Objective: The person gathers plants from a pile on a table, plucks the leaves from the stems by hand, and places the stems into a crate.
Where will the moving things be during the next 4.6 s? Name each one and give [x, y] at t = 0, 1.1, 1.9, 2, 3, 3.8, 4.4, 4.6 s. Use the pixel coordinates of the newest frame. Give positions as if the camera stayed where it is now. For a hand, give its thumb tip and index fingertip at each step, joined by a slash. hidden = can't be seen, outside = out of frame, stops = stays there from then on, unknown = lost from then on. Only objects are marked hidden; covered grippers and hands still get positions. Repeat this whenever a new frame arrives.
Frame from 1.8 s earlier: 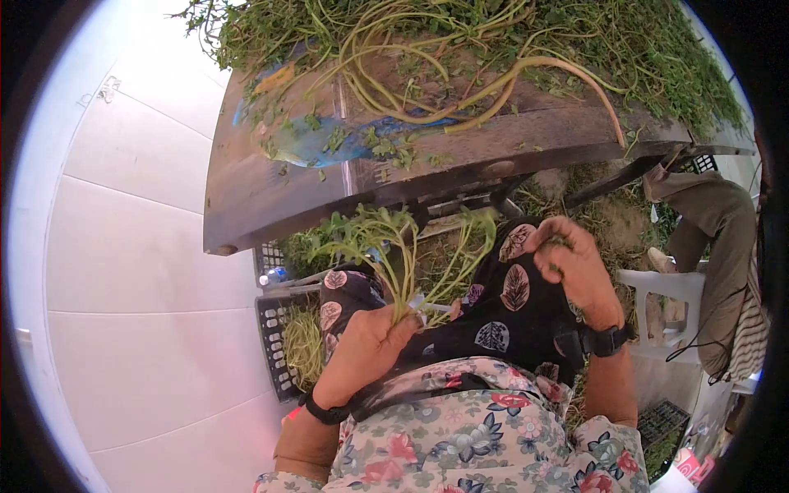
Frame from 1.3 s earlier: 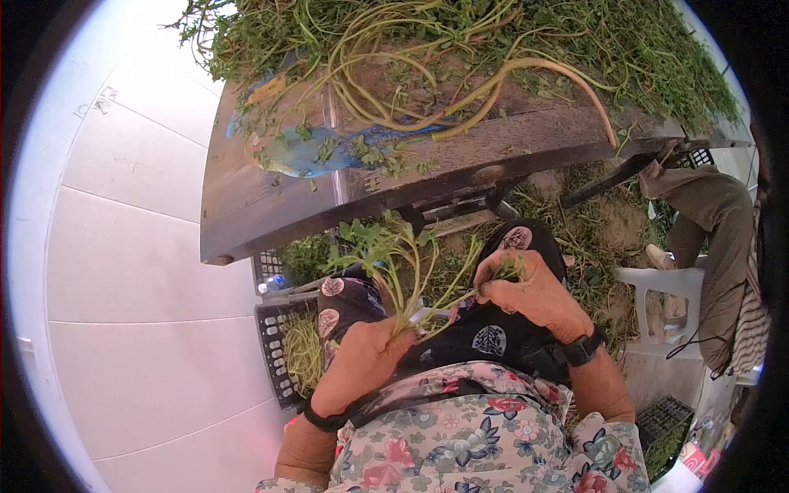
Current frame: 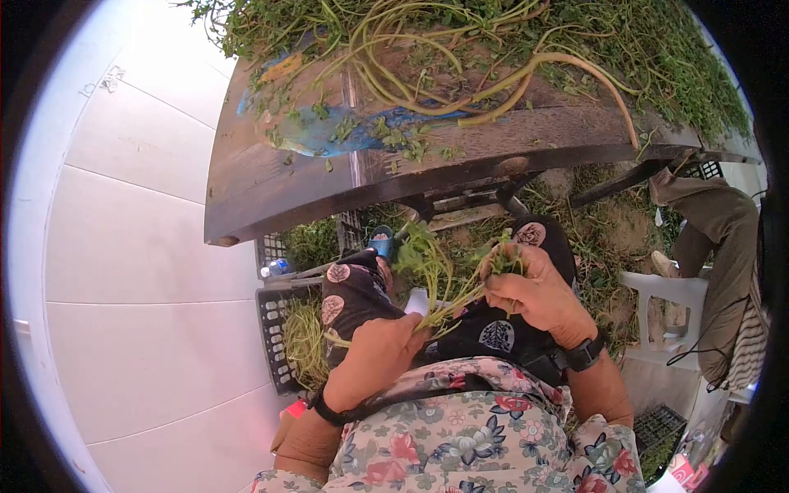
bunch of green plant stems: [429, 320] [424, 311] [433, 314] [432, 311] [438, 310] [447, 296] [419, 292] [421, 297]
handful of plucked green leaves: [505, 263] [475, 291] [470, 268] [472, 269] [498, 248] [501, 229] [598, 200] [509, 264]
left hand: [427, 334]/[416, 331] [416, 323]/[407, 320] [423, 326]/[413, 321] [420, 324]/[411, 319] [422, 325]/[415, 323] [432, 312]/[423, 310] [401, 313]/[395, 307] [401, 314]/[395, 307]
right hand: [491, 278]/[485, 272] [465, 308]/[454, 287] [457, 288]/[454, 271] [463, 289]/[461, 272] [485, 262]/[483, 248] [494, 233]/[492, 217] [602, 184]/[590, 183] [495, 258]/[487, 244]

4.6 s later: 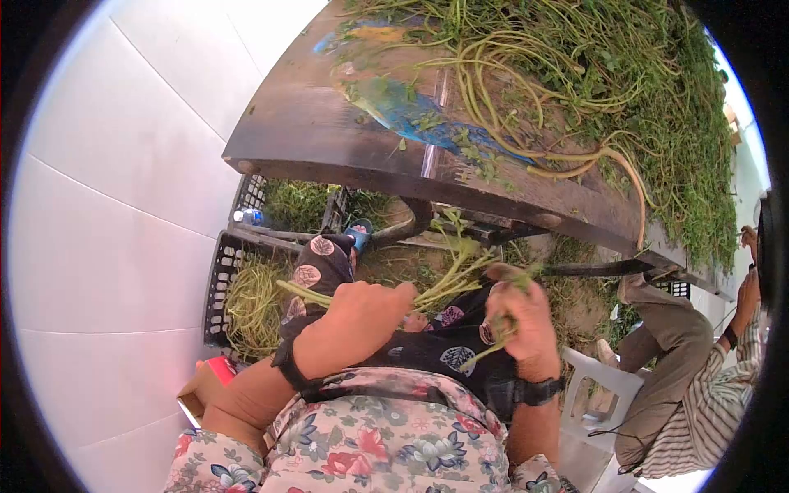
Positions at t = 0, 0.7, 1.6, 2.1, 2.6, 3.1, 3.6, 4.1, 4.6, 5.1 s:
bunch of green plant stems: [424, 299] [416, 307] [402, 282] [437, 286] [417, 275] [430, 290] [392, 244] [424, 275] [261, 187] [274, 190]
handful of plucked green leaves: [510, 298] [483, 297] [537, 287] [534, 266] [517, 289] [503, 308] [548, 282] [501, 289] [533, 296] [502, 286]
left hand: [398, 309]/[395, 300] [393, 312]/[389, 306] [420, 318]/[414, 297] [452, 313]/[448, 306] [440, 290]/[434, 289] [448, 308]/[442, 296] [418, 266]/[420, 276] [450, 292]/[446, 302] [267, 176]/[297, 190] [281, 181]/[303, 194]
right hand: [503, 289]/[496, 275] [469, 303]/[467, 292] [525, 276]/[527, 264] [513, 255]/[512, 245] [493, 301]/[494, 284] [482, 315]/[480, 292] [548, 276]/[544, 266] [460, 299]/[462, 276] [538, 284]/[528, 270] [481, 295]/[479, 282]

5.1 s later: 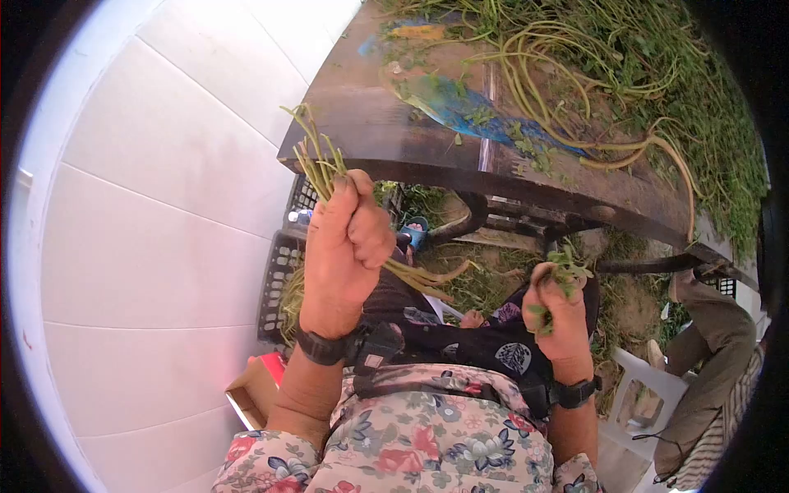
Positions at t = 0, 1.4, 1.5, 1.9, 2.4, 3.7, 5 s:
bunch of green plant stems: [333, 187] [389, 202] [393, 202] [369, 199] [302, 192] [277, 309] hidden
handful of plucked green leaves: [558, 281] [454, 304] [450, 303] [539, 267] [579, 276] [532, 280] [502, 271]
left hand: [340, 179]/[363, 190] [409, 186]/[432, 205] [416, 190]/[437, 206] [386, 185]/[413, 196] [314, 178]/[336, 186] [260, 294]/[265, 294] [336, 257]/[344, 252]
right hand: [538, 290]/[536, 277] [472, 310]/[461, 276] [468, 312]/[457, 282] [520, 279]/[520, 260] [592, 254]/[577, 253] [537, 265]/[530, 265] [502, 258]/[494, 260]

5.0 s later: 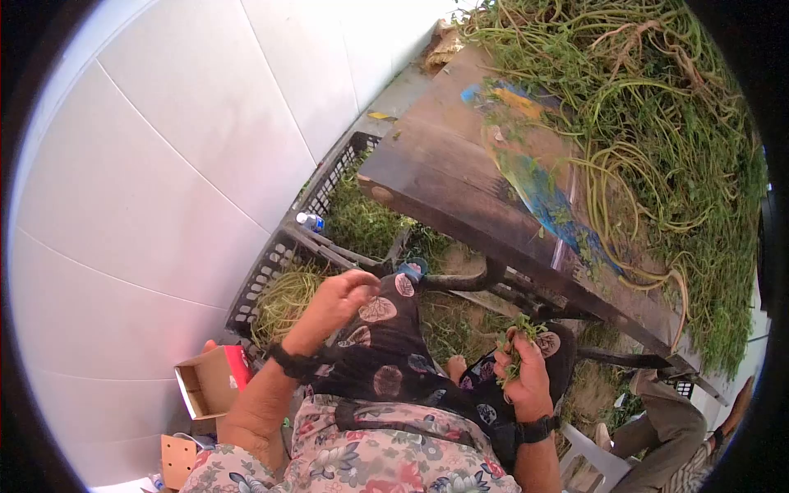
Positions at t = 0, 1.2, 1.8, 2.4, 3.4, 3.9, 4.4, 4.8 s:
handful of plucked green leaves: [518, 345] [507, 353] [507, 367] [526, 353] [516, 347] [507, 350] [508, 348] [433, 299]
left hand: [370, 290]/[377, 286] [499, 364]/[506, 354] [513, 373]/[523, 362] [525, 336]/[531, 335] [518, 342]/[524, 342] [515, 358]/[521, 354] [511, 345]/[521, 338] [433, 291]/[444, 288]
right hand: [521, 334]/[513, 334] [489, 363]/[493, 340] [495, 364]/[501, 340] [533, 334]/[524, 332] [508, 364]/[527, 320] [524, 343]/[522, 328] [544, 342]/[541, 329] [629, 314]/[628, 301]

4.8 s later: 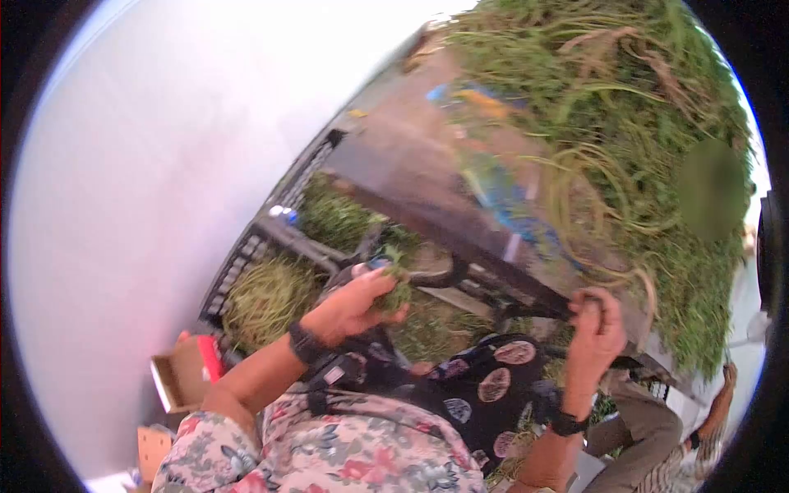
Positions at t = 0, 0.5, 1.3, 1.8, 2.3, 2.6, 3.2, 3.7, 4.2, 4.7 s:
handful of plucked green leaves: [394, 290] [342, 268] hidden hidden hidden hidden hidden hidden hidden hidden
left hand: [394, 281]/[405, 279] [338, 255]/[348, 257] [350, 230]/[362, 231] [356, 263]/[366, 265] [358, 261]/[369, 265] [360, 260]/[370, 264] [362, 263]/[372, 267] [365, 265]/[375, 268] [359, 262]/[367, 266] [337, 256]/[348, 258]
right hand: [588, 307]/[587, 295] [612, 271]/[610, 266] [609, 268]/[610, 261] [601, 261]/[603, 256] [600, 255]/[601, 248] [600, 255]/[602, 249] [605, 257]/[608, 252] [603, 256]/[606, 251] [610, 261]/[611, 256] [612, 259]/[617, 255]

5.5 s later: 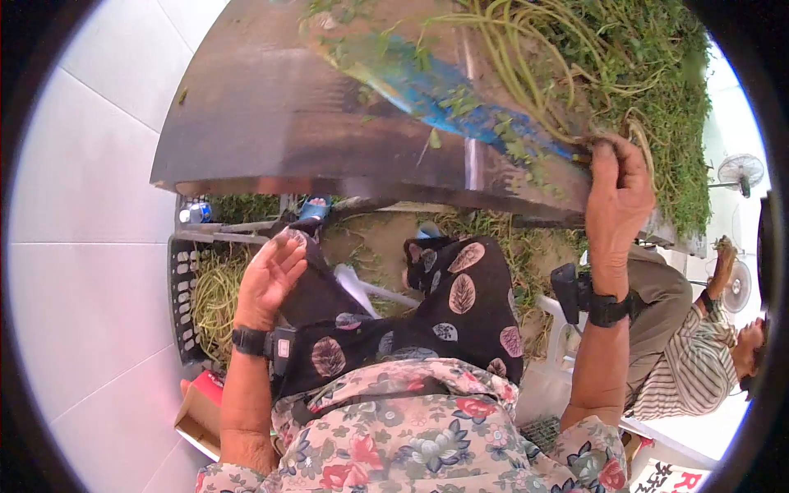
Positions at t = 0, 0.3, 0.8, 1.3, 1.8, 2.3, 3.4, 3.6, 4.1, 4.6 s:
long vine with thick yellowish stem: [610, 138] [610, 138] [630, 144] [644, 152] [640, 155] [623, 157] [531, 102] [483, 107] [514, 150] [574, 179]
left hand: [270, 242]/[284, 236] [280, 241]/[290, 238] [292, 241]/[305, 238] [552, 265]/[533, 258] [577, 121]/[572, 128] [574, 129]/[552, 120] [551, 128]/[560, 90] [548, 103]/[549, 67] [552, 133]/[546, 101] [566, 167]/[574, 127]
right hand: [604, 146]/[602, 141] [603, 150]/[601, 143] [618, 167]/[621, 165] [631, 180]/[636, 175] [626, 174]/[628, 166] [662, 168]/[664, 152] [624, 178]/[601, 157] [679, 153]/[663, 140] [636, 235]/[642, 154] [586, 236]/[587, 193]

